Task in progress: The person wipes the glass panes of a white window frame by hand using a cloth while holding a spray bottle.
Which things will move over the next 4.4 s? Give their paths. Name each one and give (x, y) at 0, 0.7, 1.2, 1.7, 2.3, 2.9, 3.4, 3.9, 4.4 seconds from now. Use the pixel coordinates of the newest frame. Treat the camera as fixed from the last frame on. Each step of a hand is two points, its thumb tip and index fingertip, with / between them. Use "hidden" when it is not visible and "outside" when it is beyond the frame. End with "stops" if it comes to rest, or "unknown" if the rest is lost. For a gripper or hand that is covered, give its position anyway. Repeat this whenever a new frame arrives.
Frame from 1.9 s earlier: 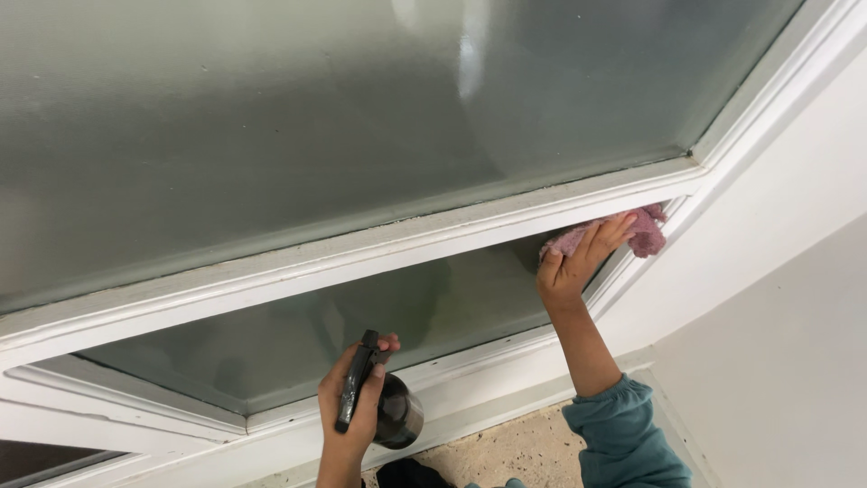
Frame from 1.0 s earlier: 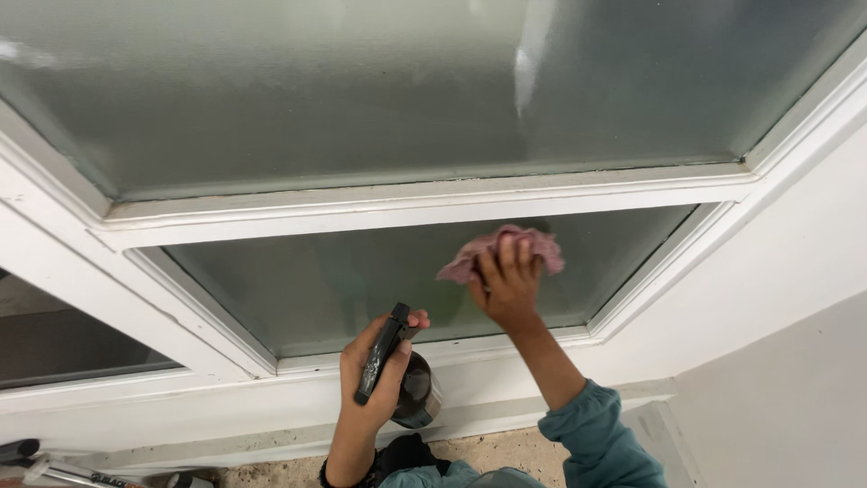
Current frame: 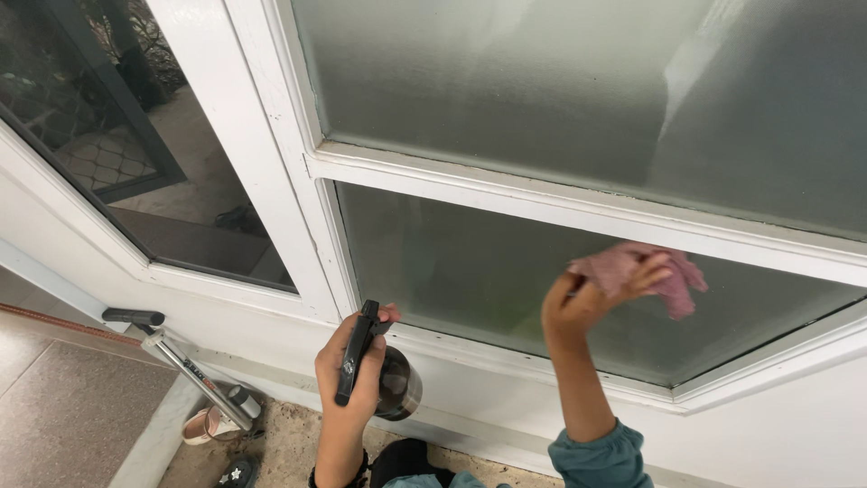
pink cleaning cloth: (637, 271) (560, 253) (414, 228) (574, 270) (654, 272) (539, 268) (416, 247) (433, 169) (438, 250)
dark spray bottle: (385, 371) (360, 381) (322, 340) (365, 311) (435, 352) (429, 465) (245, 485) (92, 332) (146, 205)
left hand: (378, 340)/(385, 315) (355, 342)/(365, 318) (318, 296)/(329, 273) (366, 265)/(380, 252) (432, 307)/(439, 290) (420, 414)/(422, 393) (239, 425)/(251, 398) (114, 298)/(134, 274) (178, 159)/(200, 157)
right hand: (574, 268)/(597, 251) (499, 258)/(525, 230) (401, 253)/(400, 220) (516, 273)/(538, 257) (602, 274)/(636, 250) (510, 288)/(515, 260) (392, 253)/(369, 238) (426, 186)/(431, 174) (423, 265)/(432, 246)

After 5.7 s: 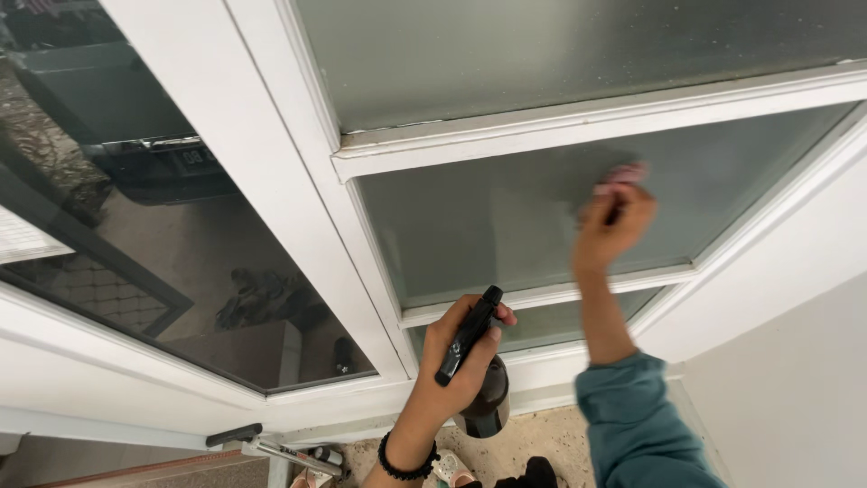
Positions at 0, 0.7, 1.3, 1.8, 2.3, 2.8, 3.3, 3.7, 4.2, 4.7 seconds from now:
pink cleaning cloth: (619, 183) (576, 156) (492, 186) (454, 195) (467, 192) (500, 172) (647, 142) (599, 164) (803, 112) (719, 137)
dark spray bottle: (477, 375) (531, 354) (522, 338) (457, 346) (359, 349) (386, 352) (452, 349) (522, 329) (556, 334) (548, 346)
left hand: (492, 328)/(503, 313) (538, 312)/(546, 296) (538, 287)/(547, 272) (475, 294)/(484, 276) (366, 298)/(375, 286) (388, 299)/(395, 285) (453, 295)/(460, 284) (528, 274)/(534, 261) (565, 282)/(570, 271) (551, 293)/(557, 281)
right hand: (604, 191)/(611, 189) (593, 163)/(598, 147) (465, 209)/(468, 178) (415, 223)/(430, 191) (437, 209)/(457, 178) (482, 178)/(499, 156) (649, 140)/(657, 117) (564, 186)/(606, 152) (796, 124)/(834, 84) (671, 156)/(758, 101)

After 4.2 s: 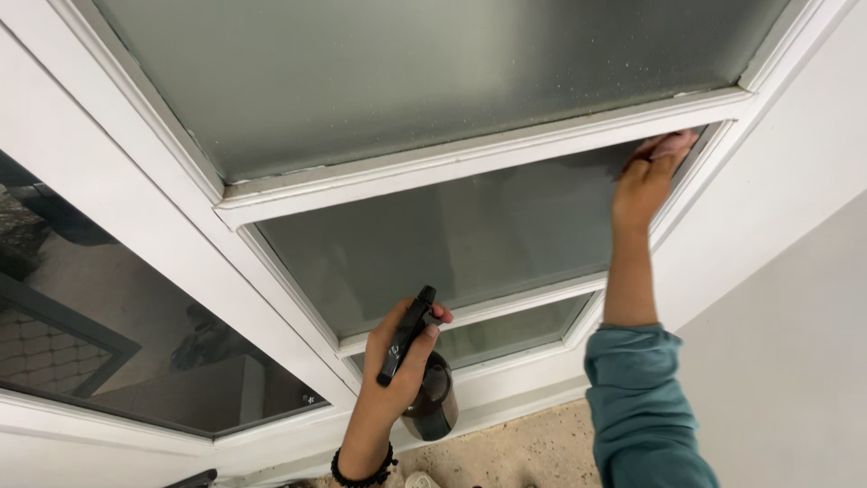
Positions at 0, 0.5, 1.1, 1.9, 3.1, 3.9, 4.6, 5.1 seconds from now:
pink cleaning cloth: (661, 149) (589, 175) (549, 185) (351, 317) (403, 241) (408, 256) (415, 280) (571, 204)
dark spray bottle: (423, 380) (417, 392) (362, 431) (287, 475) (306, 462) (341, 452) (336, 469) (368, 460)
left hand: (431, 328)/(439, 316) (421, 339)/(429, 327) (354, 379)/(362, 365) (269, 426)/(275, 408) (299, 410)/(306, 397) (332, 399)/(340, 384) (315, 418)/(325, 401) (354, 421)/(358, 402)
right hand: (658, 160)/(681, 125) (556, 192)/(613, 145) (513, 193)/(555, 175) (357, 334)/(325, 317) (356, 271)/(374, 234) (371, 287)/(388, 248) (395, 306)/(392, 279) (523, 220)/(563, 199)

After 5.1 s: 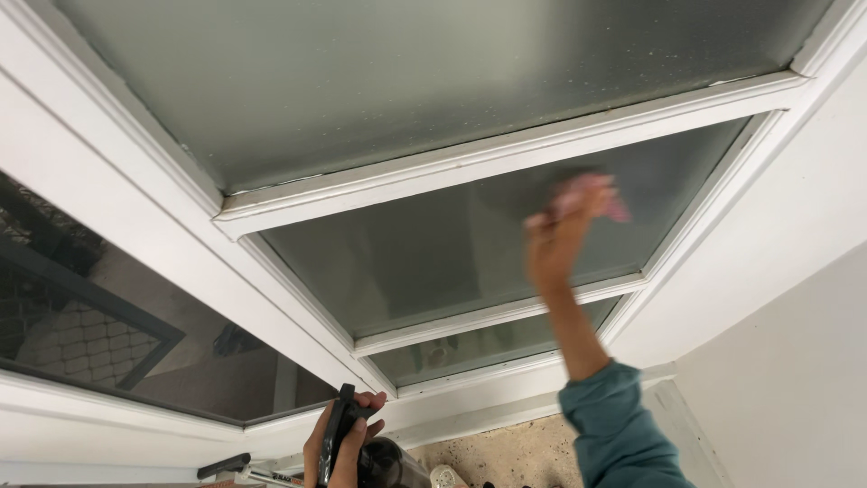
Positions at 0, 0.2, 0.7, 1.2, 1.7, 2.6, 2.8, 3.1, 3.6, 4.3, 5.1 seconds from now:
pink cleaning cloth: (585, 198) (477, 245) (714, 154) (651, 255) (746, 144) (754, 148) (696, 203) (737, 174) (737, 171) (730, 171) (733, 181)
dark spray bottle: (371, 457) (390, 436) (426, 406) (432, 405) (439, 405) (441, 412) (456, 404) (462, 406) (472, 404) (458, 413) (454, 413)
left hand: (359, 418)/(363, 399) (375, 395)/(381, 377) (418, 364)/(425, 352) (429, 367)/(433, 355) (436, 368)/(441, 355) (436, 379)/(439, 363) (455, 373)/(458, 358) (462, 375)/(465, 360) (472, 369)/(475, 356) (457, 383)/(462, 365) (454, 383)/(458, 368)
right hand: (535, 215)/(577, 193) (448, 281)/(455, 238) (688, 160)/(751, 142) (659, 249)/(663, 239) (752, 139)/(754, 130) (760, 146)/(754, 144) (714, 201)/(714, 191) (757, 171)/(770, 156) (769, 160)/(774, 174) (722, 184)/(751, 158) (713, 205)/(760, 173)

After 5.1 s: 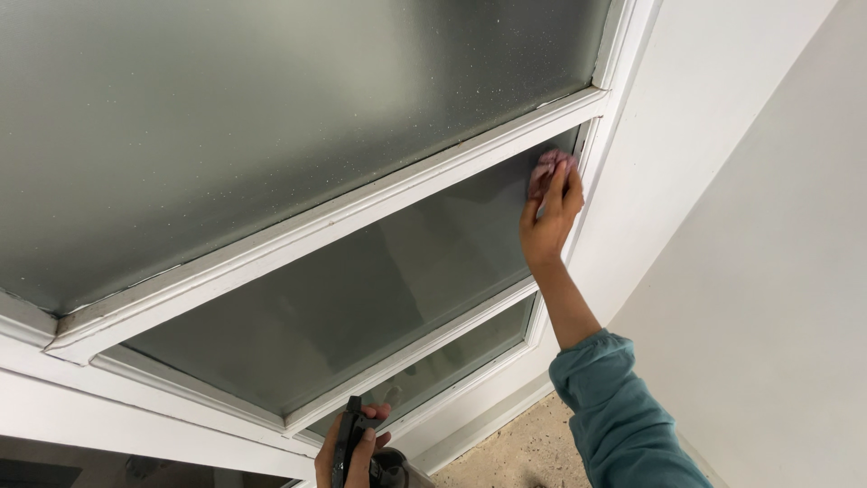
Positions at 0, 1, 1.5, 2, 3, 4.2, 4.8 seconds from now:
pink cleaning cloth: (550, 172) (564, 159) (564, 170) (566, 170) (561, 159) (526, 259) (430, 318)
dark spray bottle: (375, 460) (385, 453) (385, 439) (381, 445) (402, 442) (384, 466) (387, 481)
left hand: (368, 430)/(370, 412) (375, 418)/(379, 403) (374, 405)/(379, 390) (370, 412)/(374, 394) (394, 406)/(399, 391) (376, 430)/(381, 415) (373, 439)/(377, 420)
right hand: (544, 195)/(565, 162) (581, 140)/(588, 154) (583, 150)/(587, 160) (585, 144)/(587, 155) (574, 154)/(579, 142) (513, 270)/(531, 241) (426, 324)/(435, 306)

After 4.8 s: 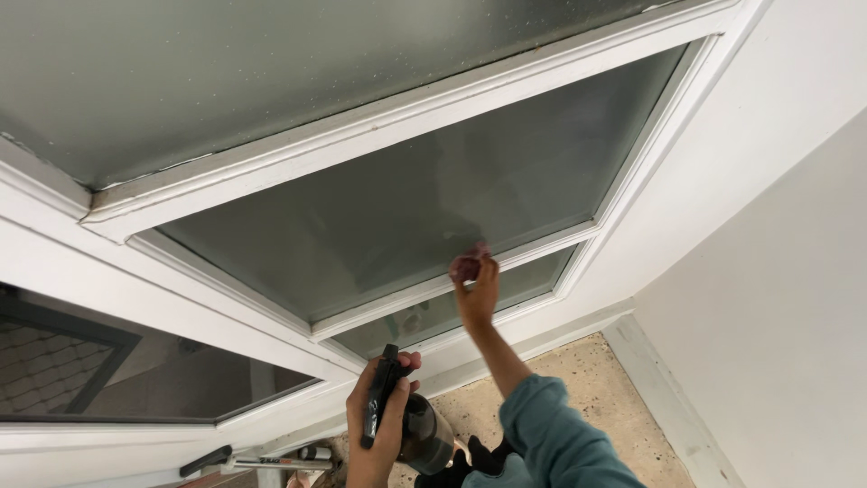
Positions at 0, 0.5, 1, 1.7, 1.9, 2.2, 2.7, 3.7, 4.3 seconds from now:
pink cleaning cloth: (469, 264) (587, 208) (403, 260) (353, 223) (483, 170) (514, 172) (485, 170) (440, 197) (408, 138)
dark spray bottle: (410, 422) (379, 426) (370, 415) (328, 431) (320, 431) (326, 422) (302, 392) (236, 482) outside
left hand: (402, 378)/(407, 361) (367, 387)/(372, 366) (354, 373)/(359, 352) (305, 386)/(311, 367) (295, 384)/(304, 365) (305, 371)/(313, 351) (277, 340)/(281, 322) (203, 439)/(212, 420) (187, 457)/(198, 434)
right hand: (464, 269)/(476, 252) (578, 204)/(581, 195) (397, 257)/(400, 250) (347, 244)/(336, 223) (479, 169)/(482, 153) (500, 177)/(509, 167) (492, 172)/(488, 154) (442, 199)/(444, 193) (389, 161)/(388, 141)

